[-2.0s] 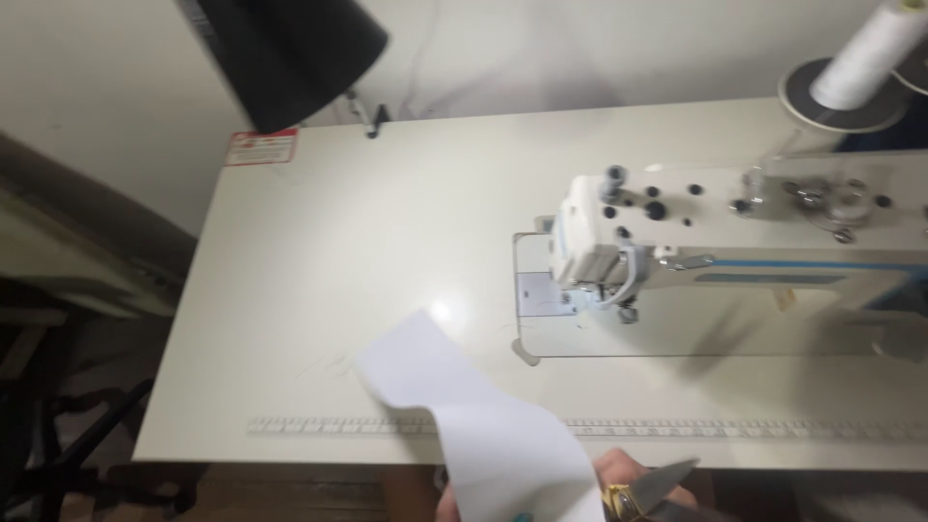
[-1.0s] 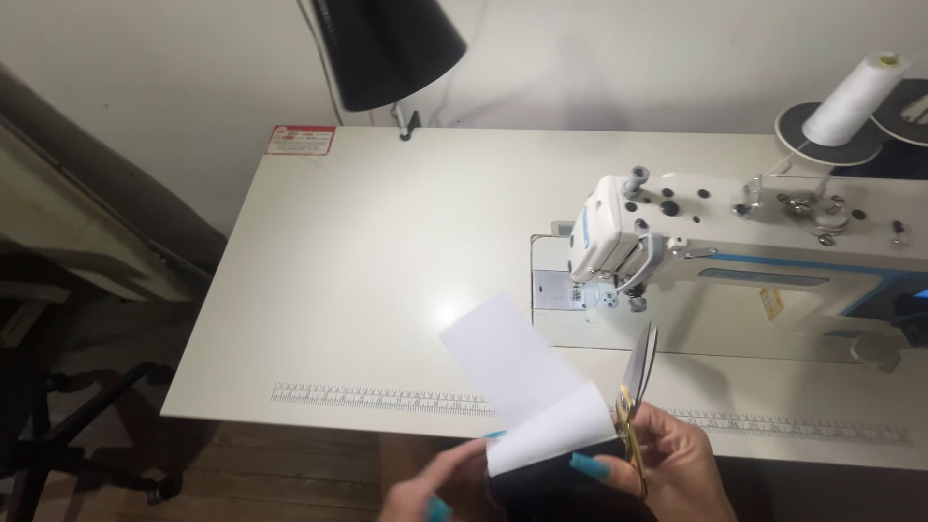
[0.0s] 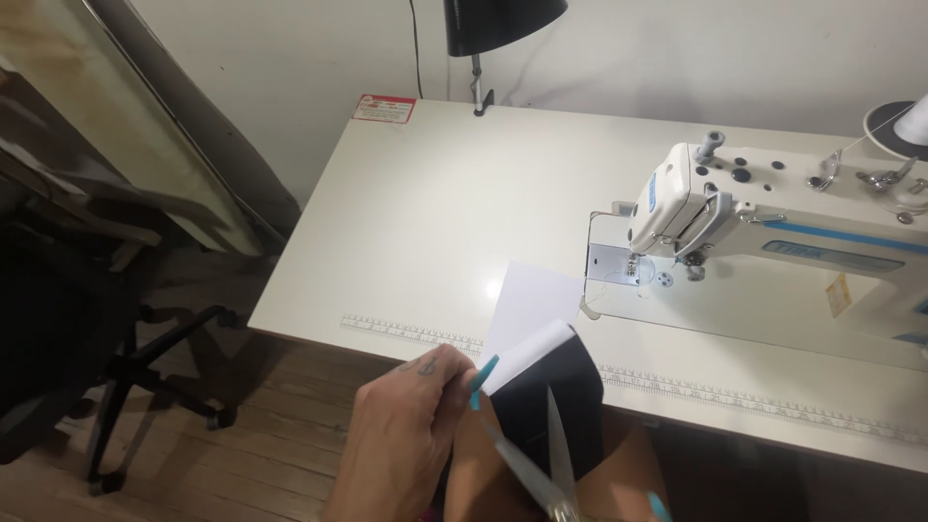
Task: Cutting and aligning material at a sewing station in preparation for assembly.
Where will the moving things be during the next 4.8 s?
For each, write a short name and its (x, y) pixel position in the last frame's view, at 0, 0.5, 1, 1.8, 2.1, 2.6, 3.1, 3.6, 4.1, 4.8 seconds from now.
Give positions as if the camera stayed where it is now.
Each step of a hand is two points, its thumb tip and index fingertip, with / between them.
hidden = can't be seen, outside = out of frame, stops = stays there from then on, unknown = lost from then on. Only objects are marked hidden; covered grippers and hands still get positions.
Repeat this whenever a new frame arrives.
gold-handled scissors: hidden hidden (590, 394) (871, 405) (874, 392) (890, 376) stops
black and white fabric strip: (542, 391) (540, 375) (503, 439) (564, 438) (569, 442) (573, 444) (578, 448) (609, 450) (618, 451) (549, 338)

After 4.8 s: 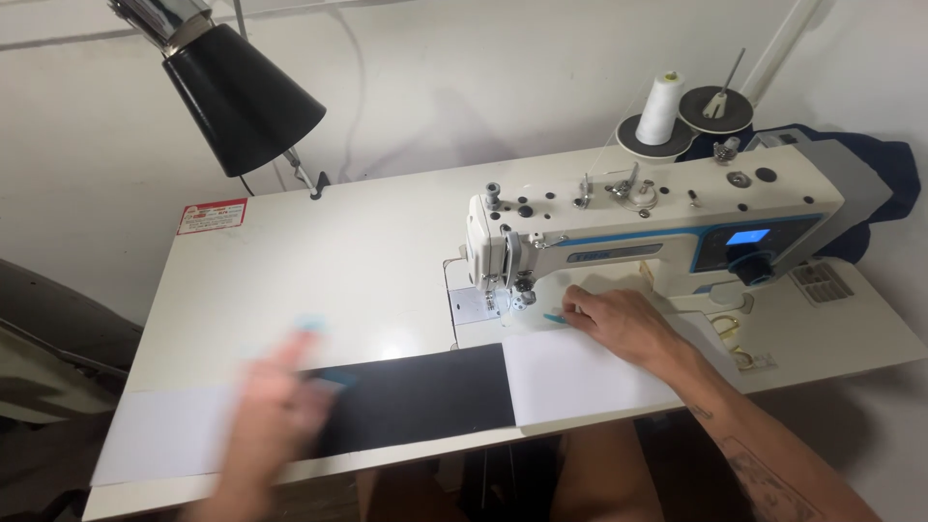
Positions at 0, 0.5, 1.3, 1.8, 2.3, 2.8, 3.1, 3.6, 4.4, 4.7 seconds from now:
gold-handled scissors: (729, 342) (729, 342) (700, 331) (754, 311) stops
black and white fabric strip: (406, 399) (376, 401) (374, 395) (369, 399) (365, 392) (349, 409) (359, 403) (361, 402) (369, 391) (370, 368)
left hand: (321, 394)/(312, 344) (518, 447)/(500, 377) (523, 465)/(503, 386) (516, 459)/(495, 381) (495, 462)/(477, 386) (510, 465)/(483, 383) (515, 461)/(489, 380) (523, 469)/(499, 387) (480, 401)/(475, 349) (464, 369)/(458, 324)
right hand: (568, 319)/(577, 310) (520, 356)/(552, 371) (674, 347)/(665, 322) (613, 457)/(621, 428) (687, 408)/(682, 379) (731, 386)/(739, 350) (587, 469)/(616, 433) (672, 420)/(670, 418) (516, 391)/(501, 348) (507, 368)/(496, 328)

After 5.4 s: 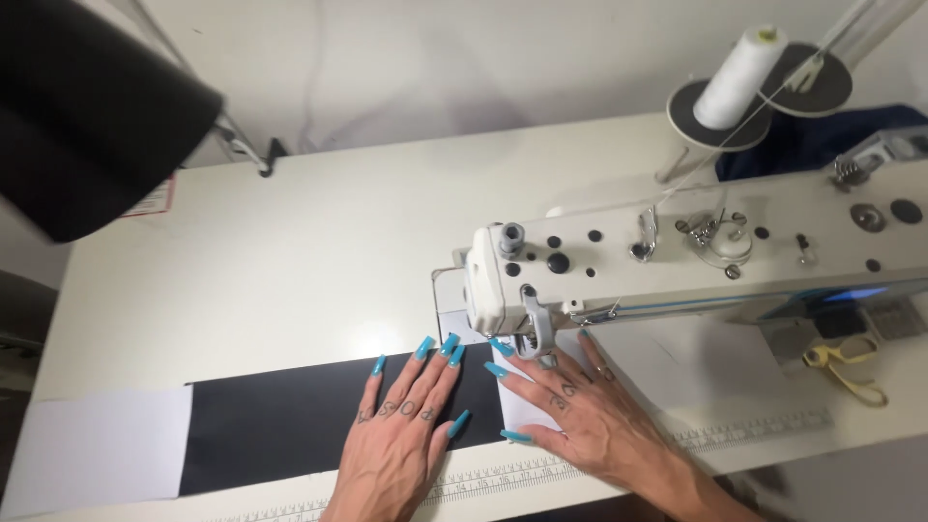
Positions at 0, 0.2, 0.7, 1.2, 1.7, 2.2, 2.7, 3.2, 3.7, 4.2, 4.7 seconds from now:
black and white fabric strip: (342, 418) (340, 412) (342, 405) (343, 405) (347, 407) (346, 398) (346, 405) (348, 413) (347, 443) (346, 453) (345, 468)
left hand: (454, 423)/(457, 364) (454, 421)/(456, 358) (454, 406)/(454, 346) (455, 402)/(455, 344) (456, 403)/(457, 345) (456, 403)/(456, 345) (456, 405)/(455, 346) (443, 408)/(446, 351) (436, 429)/(424, 365) (407, 437)/(386, 377) (517, 521)/(527, 453)
right hand: (522, 432)/(505, 378) (518, 432)/(496, 370) (525, 420)/(513, 351) (534, 417)/(518, 354) (536, 416)/(518, 351) (536, 417)/(522, 355) (539, 417)/(525, 356) (565, 414)/(554, 359) (587, 439)/(585, 377) (613, 450)/(628, 377) (638, 440)/(644, 393)

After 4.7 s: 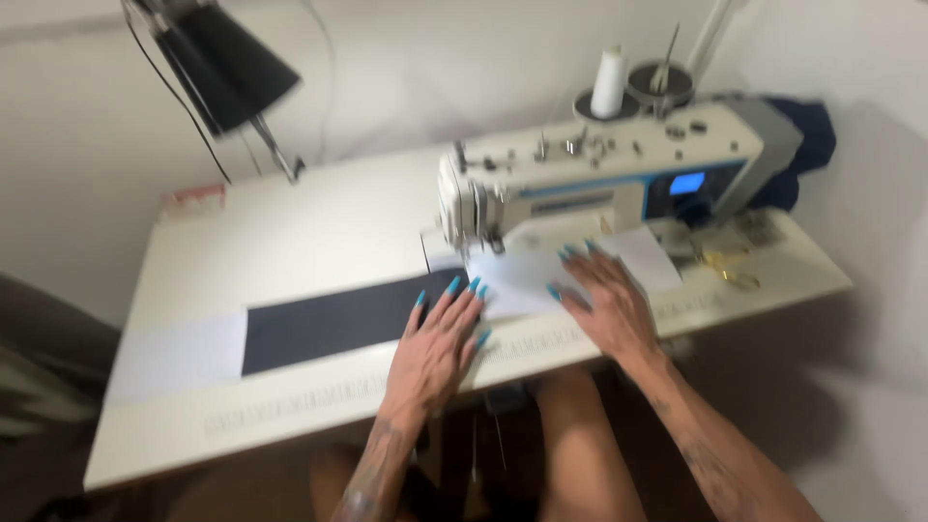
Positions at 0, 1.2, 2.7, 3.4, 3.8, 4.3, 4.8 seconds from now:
left hand: (478, 343)/(482, 299) (523, 371)/(485, 308) (527, 372)/(486, 308) (512, 351)/(490, 307) (474, 288)/(444, 265) (463, 299)/(459, 304) (455, 289)/(452, 269)
right hand: (561, 301)/(561, 266) (658, 274)/(667, 252) (657, 275)/(660, 266) (522, 328)/(511, 286) (521, 312)/(515, 286) (523, 313)/(518, 289) (524, 313)/(521, 293)

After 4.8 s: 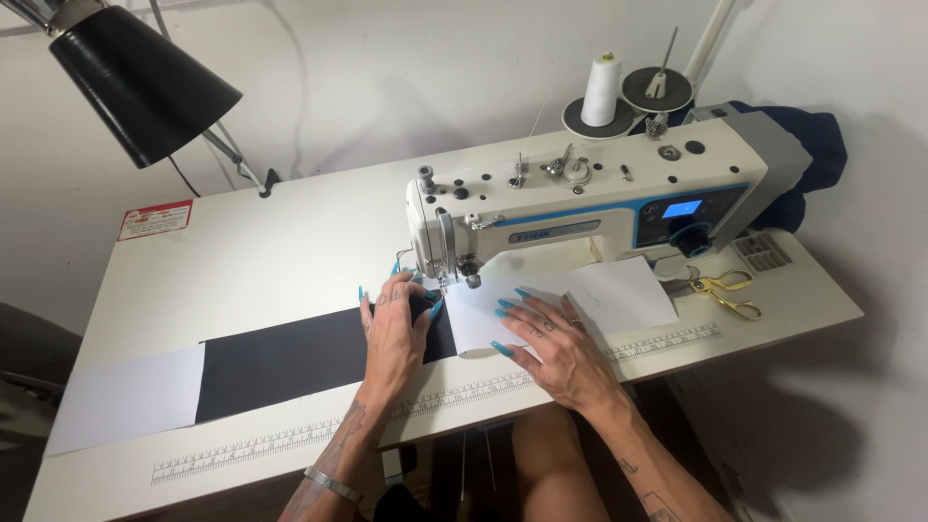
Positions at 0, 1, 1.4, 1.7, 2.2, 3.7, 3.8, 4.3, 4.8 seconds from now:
left hand: (428, 318)/(424, 296) (414, 308)/(408, 299) (410, 293)/(394, 287) (420, 295)/(405, 285) (416, 303)/(401, 309) (440, 305)/(440, 324) (427, 314)/(428, 334) (377, 300)/(373, 297) (456, 356)/(445, 314)
right hand: (501, 349)/(499, 322) (499, 348)/(500, 323) (498, 348)/(498, 321) (499, 347)/(499, 322) (499, 347)/(500, 322) (502, 345)/(499, 319) (502, 345)/(499, 319) (502, 349)/(498, 320) (514, 335)/(500, 296)

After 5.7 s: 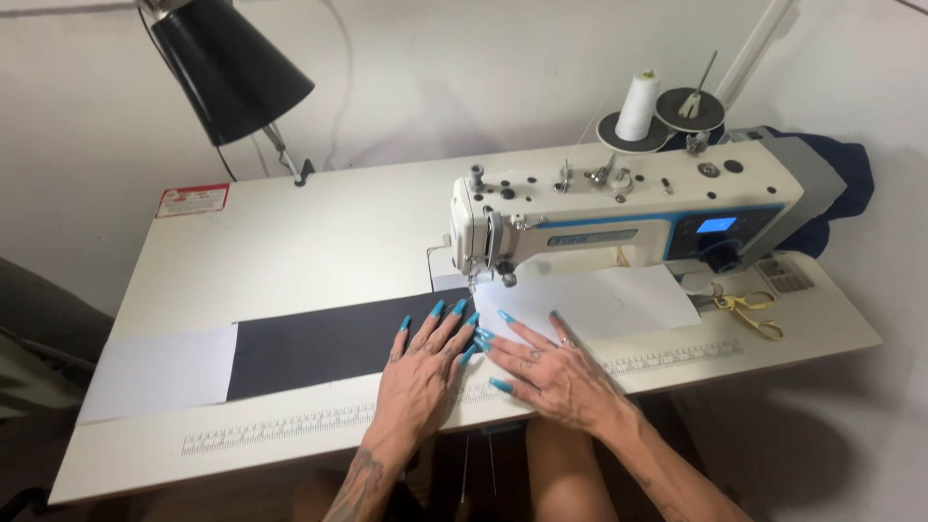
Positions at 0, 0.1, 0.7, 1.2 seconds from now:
left hand: (461, 358)/(475, 315) (470, 356)/(478, 315) (496, 385)/(498, 338) (503, 389)/(495, 337)
right hand: (502, 386)/(485, 346) (502, 390)/(488, 349) (686, 320)/(699, 291) (590, 348)/(589, 313)

